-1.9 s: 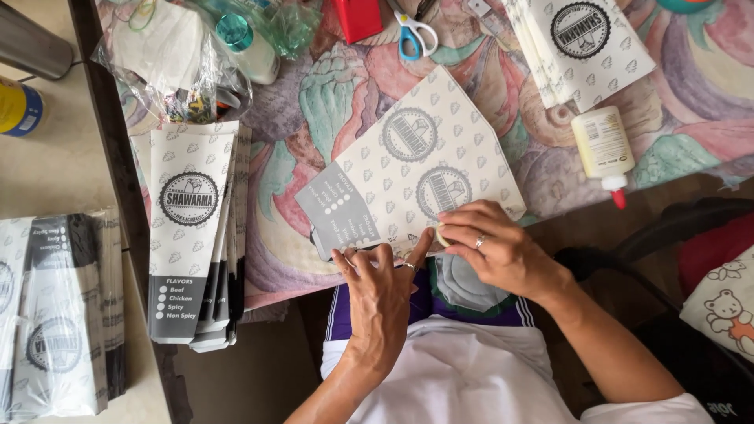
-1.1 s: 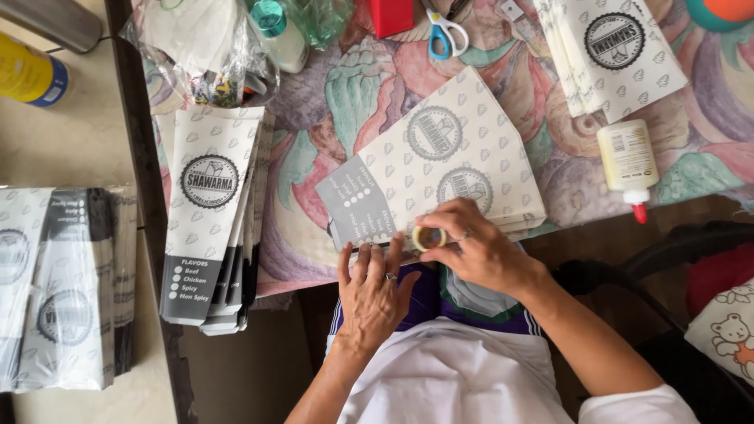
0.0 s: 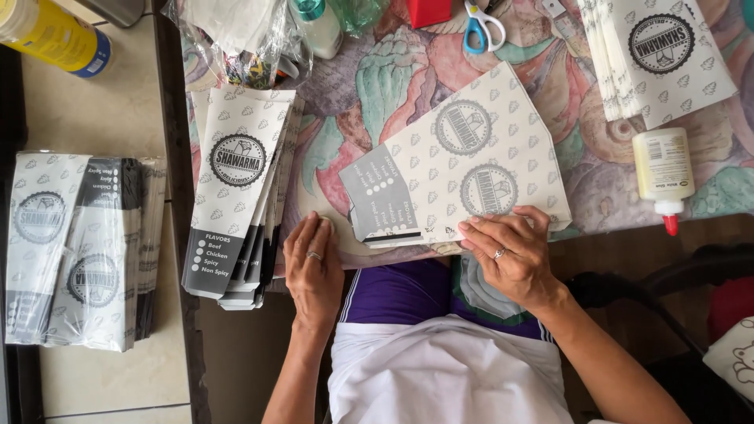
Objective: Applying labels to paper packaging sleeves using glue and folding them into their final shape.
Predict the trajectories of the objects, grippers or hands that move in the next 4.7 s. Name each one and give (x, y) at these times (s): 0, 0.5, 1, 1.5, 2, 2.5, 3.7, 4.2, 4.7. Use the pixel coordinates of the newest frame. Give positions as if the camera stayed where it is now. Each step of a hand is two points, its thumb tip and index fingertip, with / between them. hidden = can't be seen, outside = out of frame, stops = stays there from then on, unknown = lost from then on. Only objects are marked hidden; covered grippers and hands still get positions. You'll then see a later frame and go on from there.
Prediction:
printed shawarma paper sleeve: (462, 165) (462, 164) (459, 164) (455, 157) (450, 161) (452, 187) stops
left hand: (331, 233)/(328, 222) (415, 262)/(437, 245) (411, 266)/(436, 245) (444, 249)/(427, 217) (443, 250)/(425, 218) (428, 245)/(425, 223) (379, 218)/(391, 209) (383, 214)/(402, 209) (405, 248)/(432, 214)
right hand: (462, 237)/(460, 227) (462, 228)/(460, 224) (466, 218)/(462, 225) (453, 190)/(459, 200) (422, 114)/(425, 108) (437, 216)/(438, 217) (527, 211)/(523, 210) (520, 212)/(520, 213) (499, 238)/(499, 213)

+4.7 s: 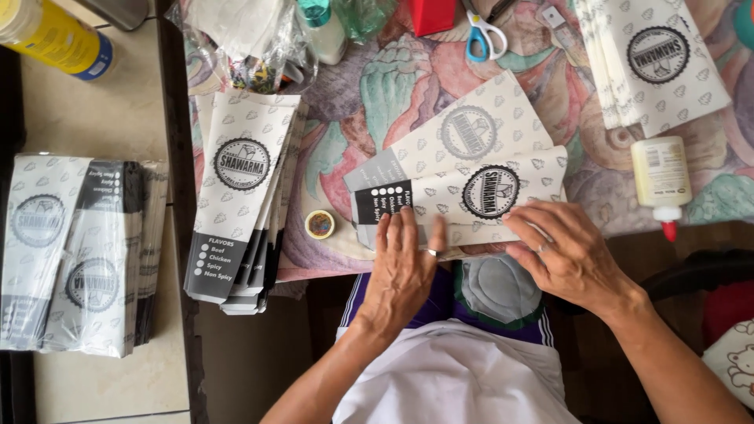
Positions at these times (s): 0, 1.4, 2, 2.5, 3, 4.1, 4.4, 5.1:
small roll of tape: (319, 224) (427, 183) (371, 187) (350, 193) (530, 153) (583, 166) (587, 167) (599, 170)
printed shawarma paper sleeve: (465, 194) (470, 194) (472, 197) (474, 197) (468, 195) (466, 195) (470, 187) (484, 148)
left hand: (413, 252)/(440, 219) (419, 248)/(454, 217) (425, 251)/(454, 221) (440, 259)/(454, 227) (419, 242)/(458, 218) (419, 237)/(457, 211) (433, 219)/(445, 192) (429, 176)/(419, 179)
right hand: (507, 242)/(507, 218) (429, 192)/(421, 182) (373, 196)/(363, 187) (351, 202)/(344, 193) (536, 164)/(526, 149) (578, 176)/(577, 167) (573, 190)/(546, 182) (451, 227)/(450, 213)

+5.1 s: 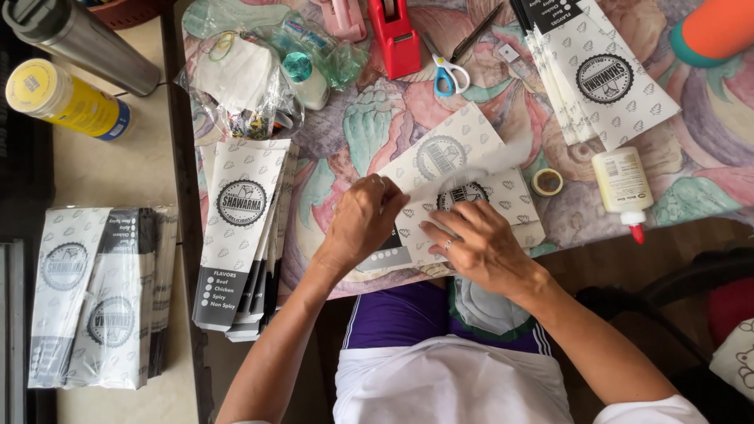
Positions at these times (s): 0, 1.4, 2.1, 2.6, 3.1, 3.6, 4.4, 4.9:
printed shawarma paper sleeve: (454, 171) (428, 230) (431, 211) (426, 207) (447, 166) (370, 110) (452, 174) (467, 192)
printed shawarma paper sleeve: hidden (478, 203) (436, 261) (454, 205) (646, 248) (439, 239) (418, 252) (424, 255)
left hand: (407, 199)/(398, 203) (415, 242)/(425, 240) (418, 234)/(409, 231) (408, 216)/(398, 212) (408, 197)/(394, 203) (294, 127)/(290, 128) (418, 214)/(404, 212) (397, 193)/(381, 214)
right hand: (429, 244)/(426, 231) (581, 182)/(573, 190) (445, 232)/(436, 214) (449, 227)/(453, 230) (739, 251)/(735, 221) (473, 181)/(480, 200) (439, 203)/(445, 214) (435, 232)/(438, 235)

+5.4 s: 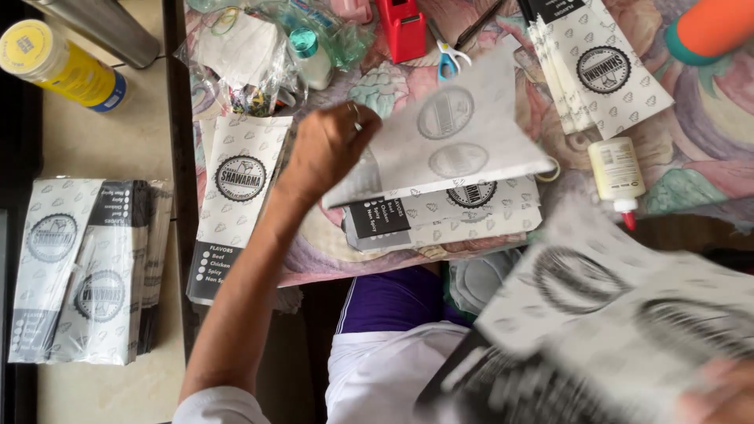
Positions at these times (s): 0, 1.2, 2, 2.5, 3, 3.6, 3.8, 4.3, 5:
stack of folded shawarma sleeves: (236, 207) (236, 207) (236, 207) (236, 207) (236, 207) (236, 207) (236, 207) (256, 207) (151, 256)
printed shawarma paper sleeve: (442, 135) (449, 185) (449, 189) (451, 187) (447, 193) (330, 163) (227, 157) (261, 190) hidden
printed shawarma paper sleeve: (589, 324) (556, 102) stops
left hand: (374, 116)/(372, 131) (430, 236)/(417, 179) (430, 238)/(417, 196) (431, 254)/(440, 204) (411, 225)/(410, 183) (295, 213)/(292, 192) (214, 225)/(197, 205) (259, 225)/(232, 216) (222, 217)/(239, 209)
right hand: (656, 379)/(639, 359) (467, 209)/(450, 159) (509, 200)/(486, 185) (538, 187)/(517, 175) (480, 174)/(461, 163) (397, 121)/(380, 88) (319, 148)/(292, 115) (251, 212)/(296, 168) (259, 190)/(195, 163)

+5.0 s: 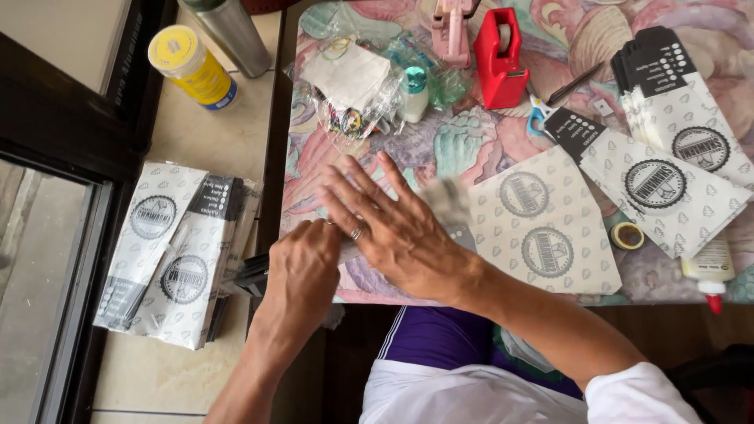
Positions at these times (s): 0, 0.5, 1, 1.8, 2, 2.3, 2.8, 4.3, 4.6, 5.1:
stack of folded shawarma sleeves: (262, 271) (477, 120) (558, 186) (564, 153) (567, 146) (545, 146) (578, 212) outside (745, 93) (748, 101)
left hand: (314, 240)/(332, 235) (553, 235)/(503, 178) (577, 235)/(533, 227) (555, 231)/(523, 145) (545, 222)/(523, 157) (533, 200)/(519, 166) (548, 236)/(535, 211) (525, 222)/(555, 192) (447, 223)/(449, 186) (451, 223)/(454, 182)
right hand: (364, 224)/(325, 195) (538, 180)/(548, 166) (538, 229)/(579, 186) (524, 228)/(572, 170) (527, 229)/(567, 175) (555, 225)/(571, 202) (620, 253)/(620, 243) outside (749, 111)/outside outside

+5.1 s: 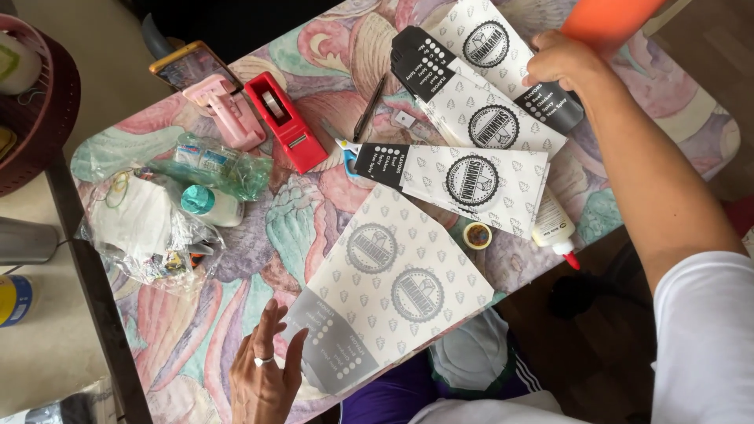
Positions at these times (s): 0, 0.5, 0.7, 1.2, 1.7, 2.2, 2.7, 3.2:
glue bottle with red tip: (553, 226) (553, 226) (553, 226) (553, 226) (553, 226) (536, 215) (454, 250) (394, 249)
printed shawarma paper sleeve: (462, 180) (462, 180) (462, 180) (453, 183) (395, 306) (382, 323) (381, 335) (379, 334)
left hand: (303, 330)/(268, 309) (327, 333)/(295, 304) (363, 361)/(325, 306) (356, 347)/(341, 319) (324, 365)/(251, 319) (331, 329)/(295, 313) (328, 348)/(299, 329) (313, 377)/(294, 359)
right hand: (524, 83)/(538, 38) (529, 92)/(529, 41) (525, 84)/(524, 47) (444, 165)/(420, 135) (384, 281)/(347, 256) (524, 235)/(554, 199) (458, 270)/(462, 224) (413, 264)/(405, 226)

